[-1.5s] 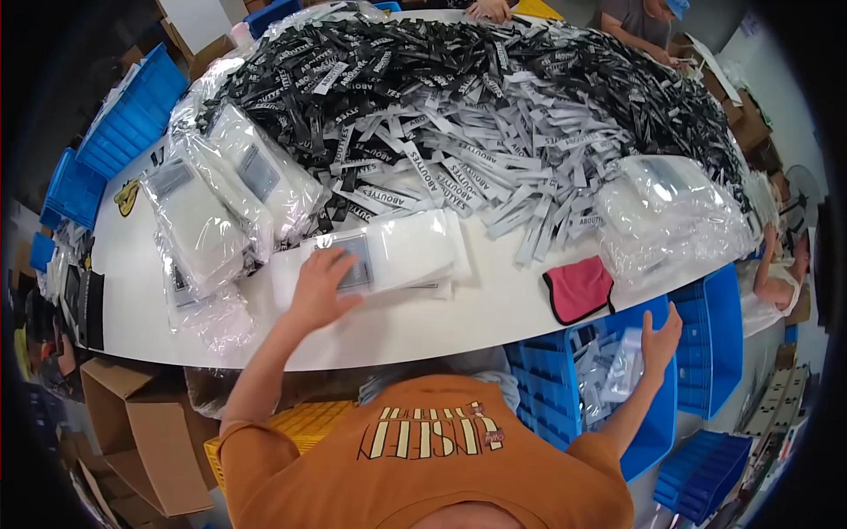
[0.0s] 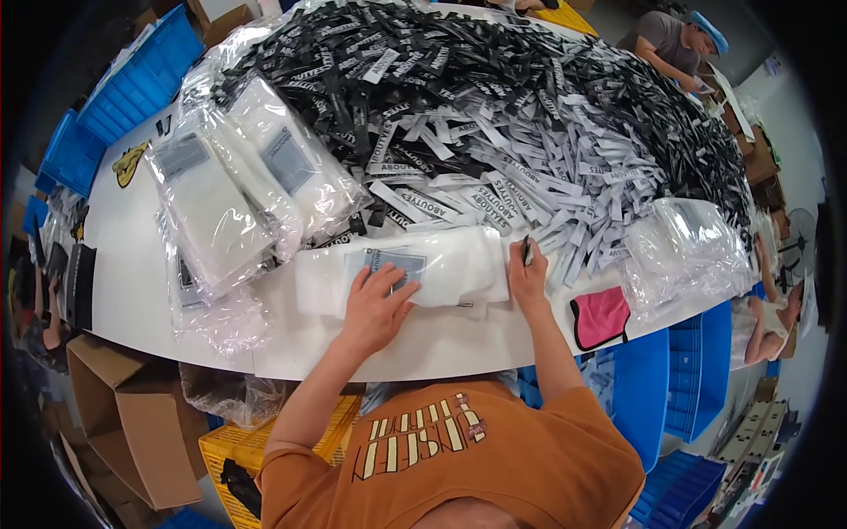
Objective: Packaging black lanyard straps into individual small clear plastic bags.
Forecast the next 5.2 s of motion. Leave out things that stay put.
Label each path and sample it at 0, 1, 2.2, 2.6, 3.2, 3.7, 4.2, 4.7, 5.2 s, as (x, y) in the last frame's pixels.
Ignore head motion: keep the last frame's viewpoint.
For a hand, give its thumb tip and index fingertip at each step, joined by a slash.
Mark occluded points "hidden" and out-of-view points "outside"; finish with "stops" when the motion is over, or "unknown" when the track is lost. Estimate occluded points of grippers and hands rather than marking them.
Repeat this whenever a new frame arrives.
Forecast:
small clear plastic bag with gray label: (421, 268) (461, 240) (440, 218) (427, 222) (418, 295) (421, 323) (477, 348) hidden hidden
black and gray lanyard straps: (528, 251) (497, 270) (456, 262) (440, 246) (409, 304) (423, 330) (478, 354) hidden hidden
left hand: (404, 307)/(413, 285) (471, 275)/(474, 274) (434, 258)/(445, 210) (477, 301)/(513, 258) (432, 274)/(440, 260) (446, 267)/(433, 281) (451, 305)/(434, 299) (416, 302)/(417, 267) (414, 306)/(413, 278)
right hand: (515, 241)/(518, 252) (481, 281)/(485, 270) (456, 277)/(451, 259) (464, 274)/(466, 265) (474, 282)/(463, 280) (467, 284)/(466, 284) (517, 316)/(517, 314) (553, 254)/(551, 247) (492, 210)/(493, 203)

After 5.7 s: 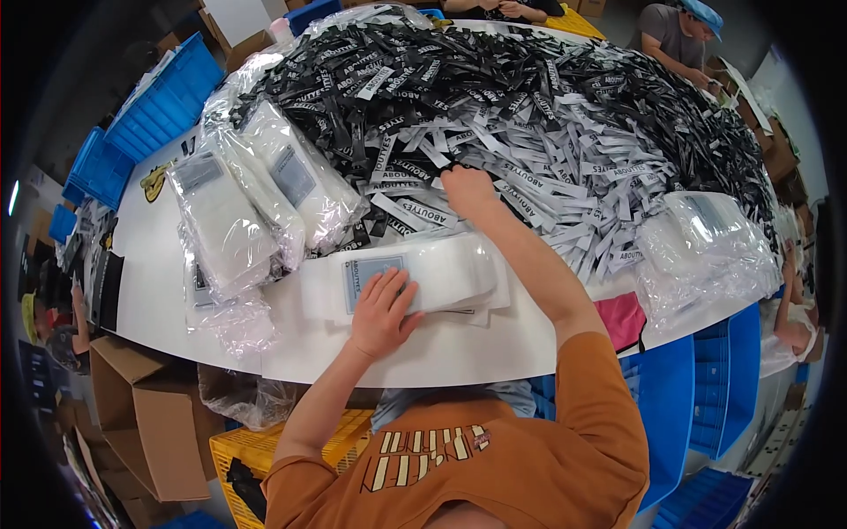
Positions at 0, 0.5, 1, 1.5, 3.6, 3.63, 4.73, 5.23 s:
small clear plastic bag with gray label: (420, 274) (424, 274) (418, 264) (441, 224) (407, 315) (410, 314) hidden hidden
black and gray lanyard straps: (449, 172) (524, 262) (481, 250) (454, 277) (405, 323) (409, 322) hidden hidden
left hand: (418, 314)/(414, 285) (400, 285)/(406, 263) (451, 302)/(455, 271) (443, 267)/(451, 254) (437, 278)/(429, 279) (439, 277)/(431, 279) (405, 308)/(409, 269) (411, 316)/(414, 276)
right hand: (450, 193)/(451, 180) (508, 256)/(513, 260) (459, 265)/(463, 268) (453, 283)/(460, 275) (467, 277)/(458, 281) (464, 280)/(457, 283) (626, 303)/(627, 296) (503, 226)/(504, 219)

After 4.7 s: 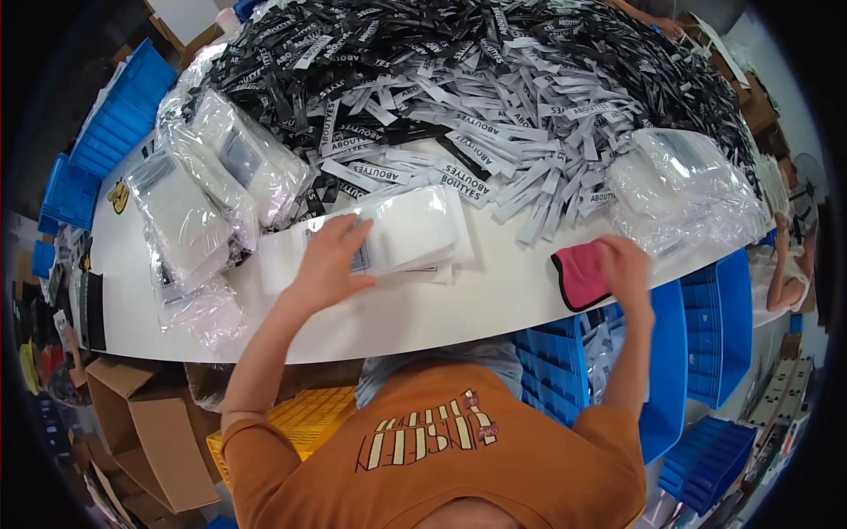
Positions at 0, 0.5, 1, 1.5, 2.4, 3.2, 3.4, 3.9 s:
small clear plastic bag with gray label: (383, 234) (383, 234) (383, 234) (392, 224) (390, 177) (375, 154) (365, 177) (367, 214)
black and gray lanyard straps: hidden (464, 164) (468, 137) (457, 187) (374, 261) (399, 209) (378, 198) hidden
left hand: (367, 273)/(365, 232) (375, 281)/(372, 239) (367, 271)/(365, 242) (384, 252)/(397, 223) (370, 220)/(380, 199) (386, 226)/(403, 182) (388, 235)/(403, 185) (387, 229)/(412, 172)
right hand: (604, 248)/(605, 240) (463, 179)/(465, 171) (470, 153)/(473, 151) (441, 197)/(443, 212) (400, 260)/(398, 242) (389, 226)/(388, 225) (397, 229)/(394, 221) (410, 236)/(404, 234)

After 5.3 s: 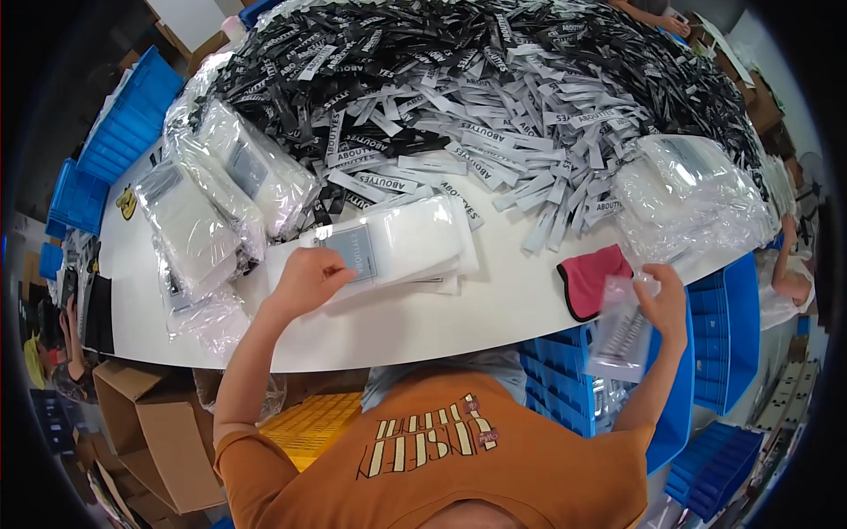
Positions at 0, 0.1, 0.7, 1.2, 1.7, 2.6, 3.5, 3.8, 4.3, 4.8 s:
small clear plastic bag with gray label: (390, 242) (390, 242) (390, 242) (390, 242) (390, 242) (382, 246) (384, 189) (426, 184) (355, 161) (343, 174)
black and gray lanyard straps: hidden hidden (405, 200) (427, 207) (425, 227) (487, 216) (410, 246) (428, 236) (414, 221) (383, 218)
left hand: (354, 275)/(344, 275) (370, 273)/(363, 274) (411, 208)/(409, 194) (403, 193)/(419, 188) (429, 234)/(438, 217) (364, 251)/(362, 218) (404, 243)/(407, 221) (392, 226)/(406, 195) (381, 233)/(395, 190) (385, 244)/(395, 195)
right hand: (634, 275)/(637, 268) (625, 258)/(629, 251) (438, 204)/(440, 196) (457, 217)/(443, 209) (418, 245)/(404, 241) (471, 211)/(478, 217) (414, 255)/(416, 241) (420, 241)/(427, 233) (399, 238)/(409, 227) (391, 233)/(382, 216)

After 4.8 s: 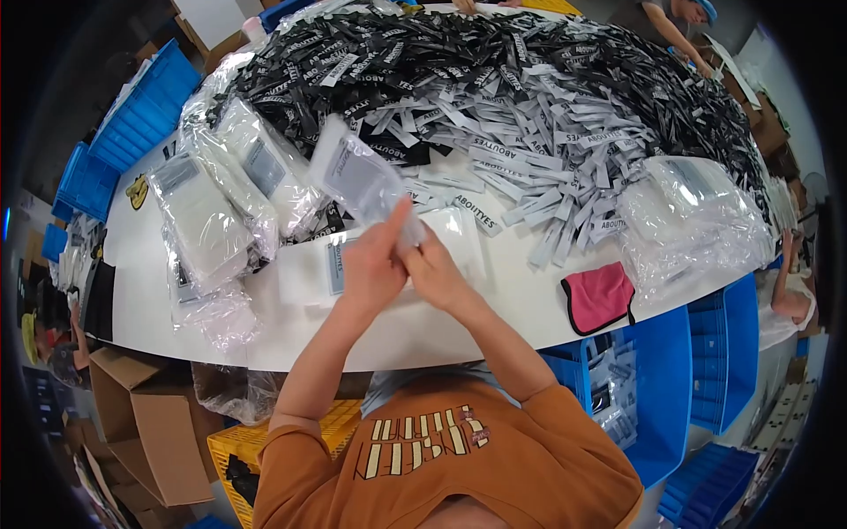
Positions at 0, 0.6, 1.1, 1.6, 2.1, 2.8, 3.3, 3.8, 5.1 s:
small clear plastic bag with gray label: (363, 181) (375, 216) (373, 275) (378, 299) (384, 315) (570, 344) hidden hidden hidden
black and gray lanyard straps: (397, 227) (371, 236) (363, 285) (383, 307) (385, 317) (570, 351) hidden hidden hidden
left hand: (398, 253)/(411, 205) (417, 289)/(426, 227) (378, 265)/(399, 237) (400, 250)/(387, 256) (398, 270)/(398, 256) (397, 292)/(396, 263) (403, 298)/(404, 232) (396, 312)/(401, 246) (392, 311)/(396, 246)
right hand: (405, 243)/(396, 226) (411, 260)/(410, 253) (410, 267)/(399, 259) (408, 257)/(410, 259) (422, 278)/(434, 278) (598, 320)/(602, 323) (487, 241)/(480, 217) (430, 201)/(416, 180) (468, 196)/(479, 199)

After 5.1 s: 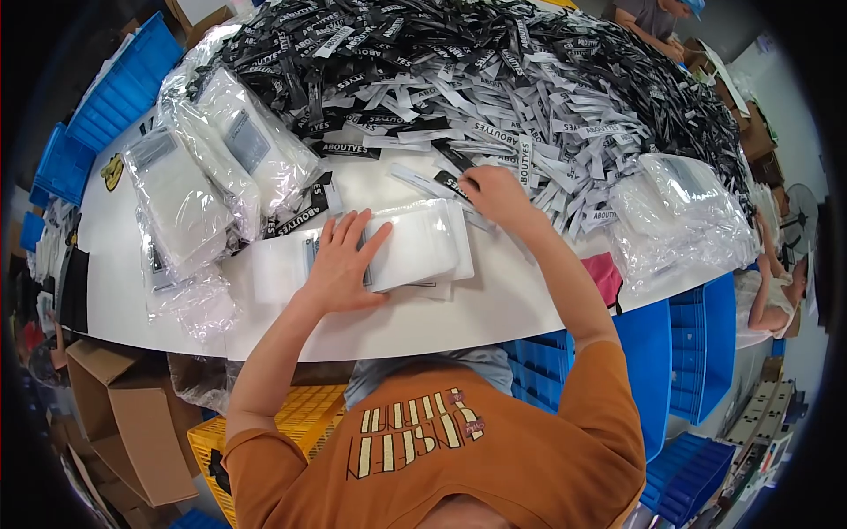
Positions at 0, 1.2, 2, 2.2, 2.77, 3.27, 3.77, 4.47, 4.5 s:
small clear plastic bag with gray label: (384, 249) (384, 249) (384, 248) (396, 247) (410, 233) (412, 226) (411, 169) (407, 190) (408, 194)
black and gray lanyard straps: hidden (505, 214) (537, 259) (505, 262) (463, 248) (398, 268) (436, 219) (421, 244) (414, 240)
left hand: (380, 294)/(386, 226) (377, 295)/(378, 255) (363, 281)/(369, 247) (363, 262)/(370, 228) (435, 282)/(437, 254) (400, 247)/(410, 234) (378, 216)/(418, 184) (403, 248)/(426, 202) (402, 251)/(420, 202)
right hand: (461, 177)/(472, 182) (512, 222)/(513, 215) (512, 242)/(513, 252) (480, 255)/(489, 266) (439, 252)/(451, 255) (416, 267)/(414, 248) (427, 225)/(440, 216) (410, 254)/(407, 241) (410, 256)/(407, 245)

